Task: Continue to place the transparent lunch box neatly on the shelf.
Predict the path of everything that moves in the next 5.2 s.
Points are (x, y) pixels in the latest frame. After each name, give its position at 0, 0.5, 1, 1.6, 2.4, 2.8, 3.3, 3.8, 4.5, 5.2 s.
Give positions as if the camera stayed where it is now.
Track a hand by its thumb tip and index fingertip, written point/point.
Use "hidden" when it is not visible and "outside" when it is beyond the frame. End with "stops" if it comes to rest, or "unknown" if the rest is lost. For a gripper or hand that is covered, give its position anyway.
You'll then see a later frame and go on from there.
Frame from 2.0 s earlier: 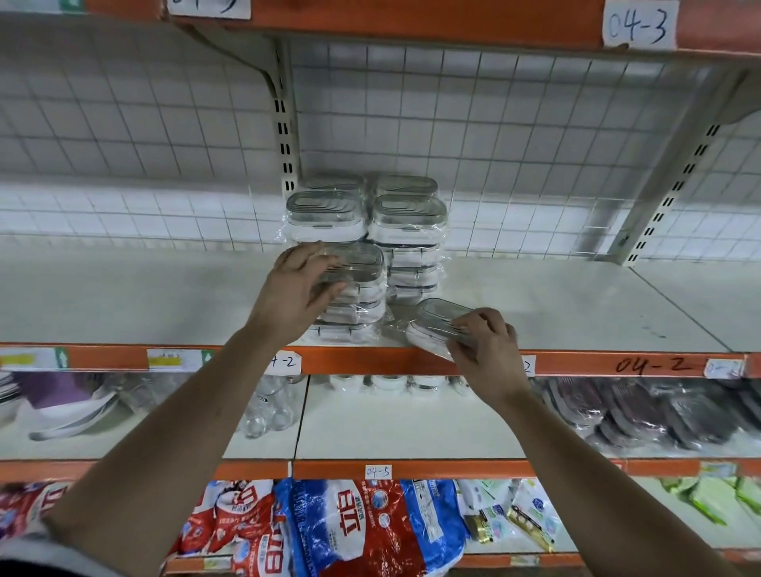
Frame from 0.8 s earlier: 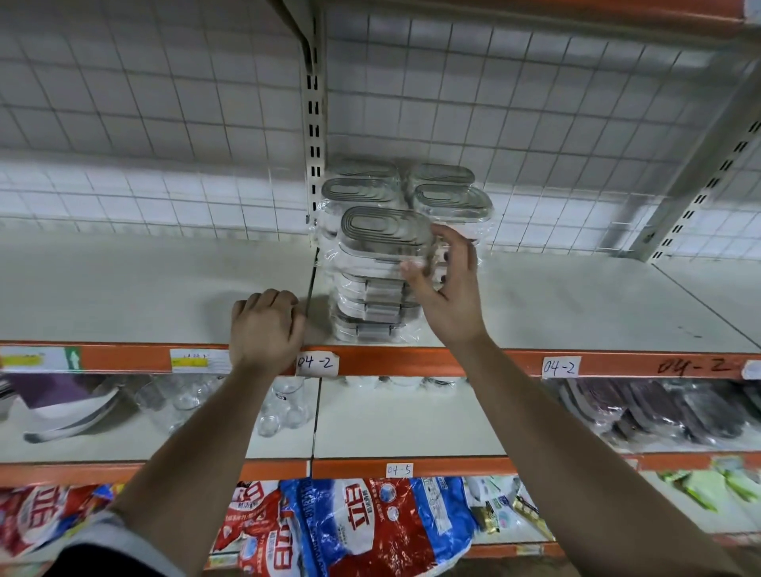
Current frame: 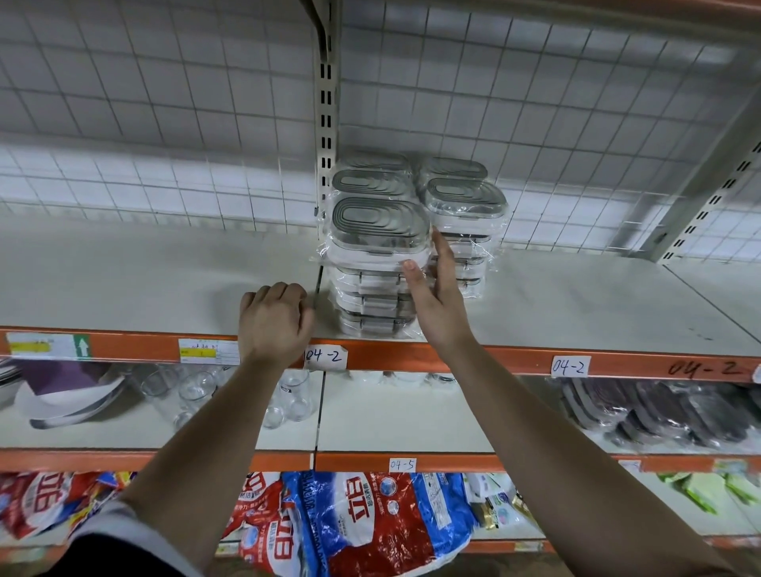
wrapped clear lunch box with gray lid: hidden hidden hidden hidden (376, 350) (374, 352) (374, 375) (393, 419) (537, 460) (507, 340)
wrapped clear lunch box with gray lid: hidden hidden hidden hidden (413, 357) (413, 357) (413, 359) (451, 413) (619, 454) (584, 327)
left hand: (302, 302)/(296, 306) (302, 302)/(296, 307) (342, 339)/(340, 338) (447, 432)/(435, 424) (378, 385)/(375, 374) (382, 367)/(371, 353) (377, 391)/(365, 384) (403, 442)/(387, 432) (543, 502)/(523, 476) (505, 351)/(498, 317)
right hand: (405, 259)/(434, 226) (407, 260)/(433, 227) (466, 325)/(466, 310) (534, 443)/(527, 428) (442, 432)/(439, 408) (411, 395)/(420, 372) (400, 368)/(410, 356) (448, 431)/(454, 418) (633, 493)/(620, 469) (598, 337)/(582, 321)

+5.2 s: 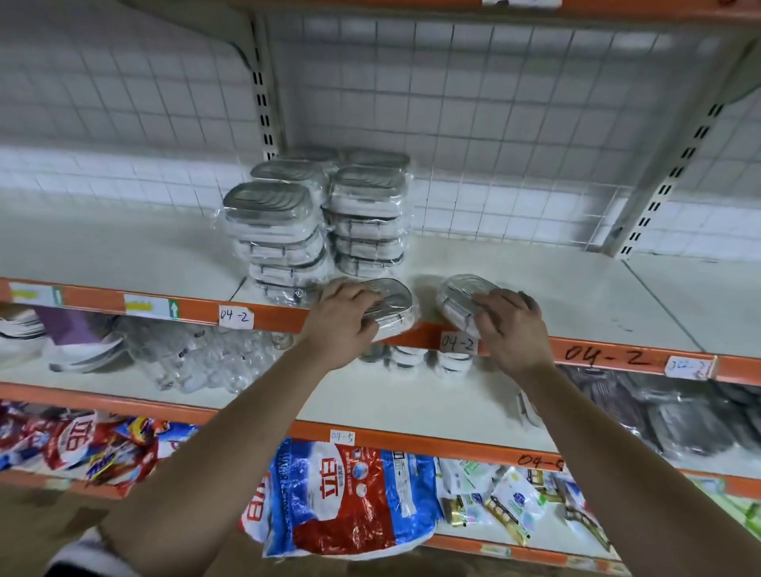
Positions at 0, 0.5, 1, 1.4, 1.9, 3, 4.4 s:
wrapped clear lunch box with gray lid: (380, 308) (373, 282) (370, 283) (367, 284) (368, 302) stops
wrapped clear lunch box with gray lid: (471, 305) (462, 288) (460, 290) (461, 287) (353, 265) (359, 272) (359, 272)
wrapped clear lunch box with gray lid: (328, 345) (328, 345) (328, 345) (328, 345) (328, 345) (328, 345) (320, 369)
wrapped clear lunch box with gray lid: (355, 355) (355, 355) (355, 355) (355, 355) (355, 355) (355, 355) (370, 366)
left hand: (376, 318)/(380, 289) (369, 290)/(376, 269) (355, 295)/(371, 273) (355, 311)/(363, 285) (318, 330)/(318, 313) (336, 403)/(340, 388) (329, 382)/(321, 373)
right hand: (480, 314)/(473, 300) (467, 306)/(474, 300) (461, 306)/(473, 300) (467, 305)/(476, 294) (377, 283)/(379, 265) (391, 385)/(389, 375) (355, 379)/(369, 372)

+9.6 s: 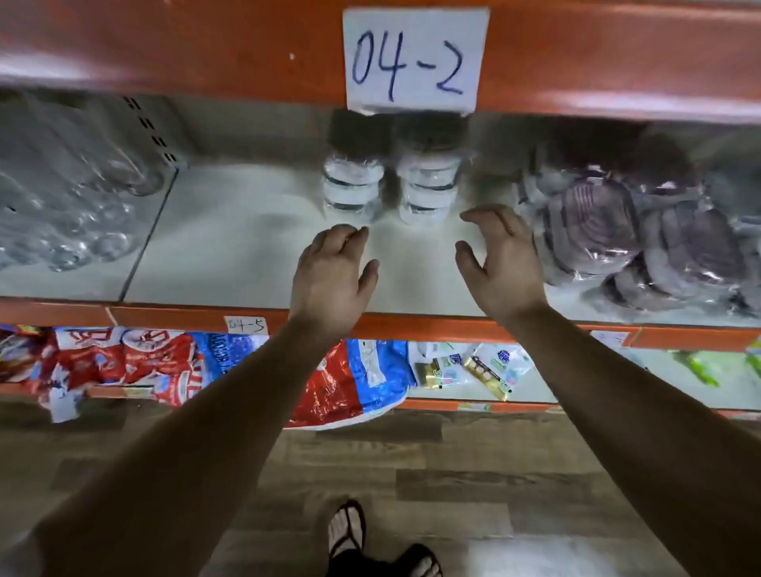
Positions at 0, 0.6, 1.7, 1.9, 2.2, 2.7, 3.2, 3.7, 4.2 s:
wrapped clear lunch box with gray lid: (356, 145) (353, 145) (380, 339) (424, 458) hidden hidden outside outside outside
wrapped clear lunch box with gray lid: (433, 137) (433, 137) (597, 324) outside hidden outside outside outside outside
left hand: (371, 259)/(360, 227) (375, 168)/(347, 136) (393, 377)/(353, 333) (415, 460)/(355, 373) (536, 446)/(402, 275) outside outside outside outside
right hand: (463, 248)/(465, 223) (406, 165)/(430, 115) (548, 355)/(580, 342) (703, 448)/(707, 407) unknown

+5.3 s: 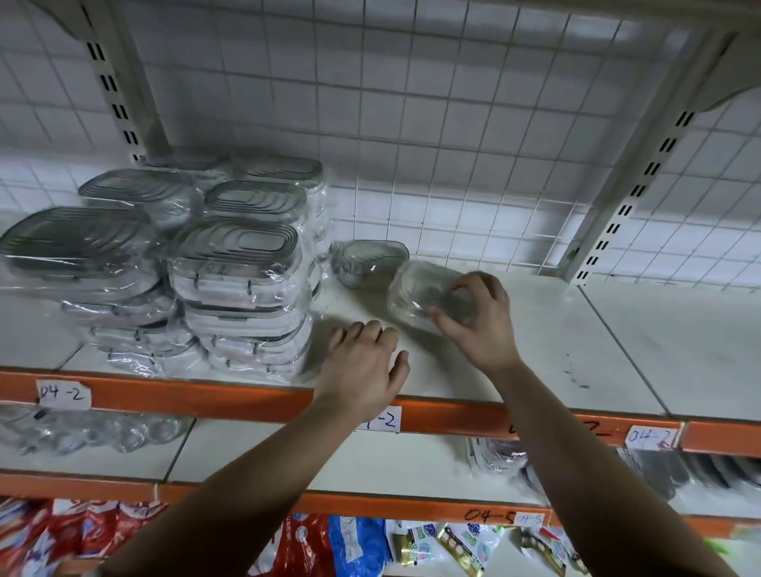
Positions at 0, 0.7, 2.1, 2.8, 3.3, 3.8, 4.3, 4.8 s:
wrapped clear lunch box with gray lid: (430, 297) (370, 239) hidden hidden hidden (376, 248) stops
wrapped clear lunch box with gray lid: (356, 436) (356, 436) (356, 436) (349, 413) (362, 485) outside outside (414, 416)
wrapped clear lunch box with gray lid: (401, 403) (401, 403) (401, 403) (395, 382) (416, 447) outside (590, 540) (500, 367)
left hand: (402, 351)/(386, 350) (399, 349)/(383, 350) (366, 456)/(361, 435) (353, 401)/(342, 384) (357, 477)/(344, 459) outside (391, 506)/(372, 461) (407, 389)/(360, 352)
right hand: (432, 313)/(447, 294) (395, 254)/(397, 231) (416, 472)/(416, 449) (381, 383)/(402, 360) (410, 455)/(421, 440) outside/(476, 546) (562, 529)/(561, 475) (528, 390)/(497, 364)

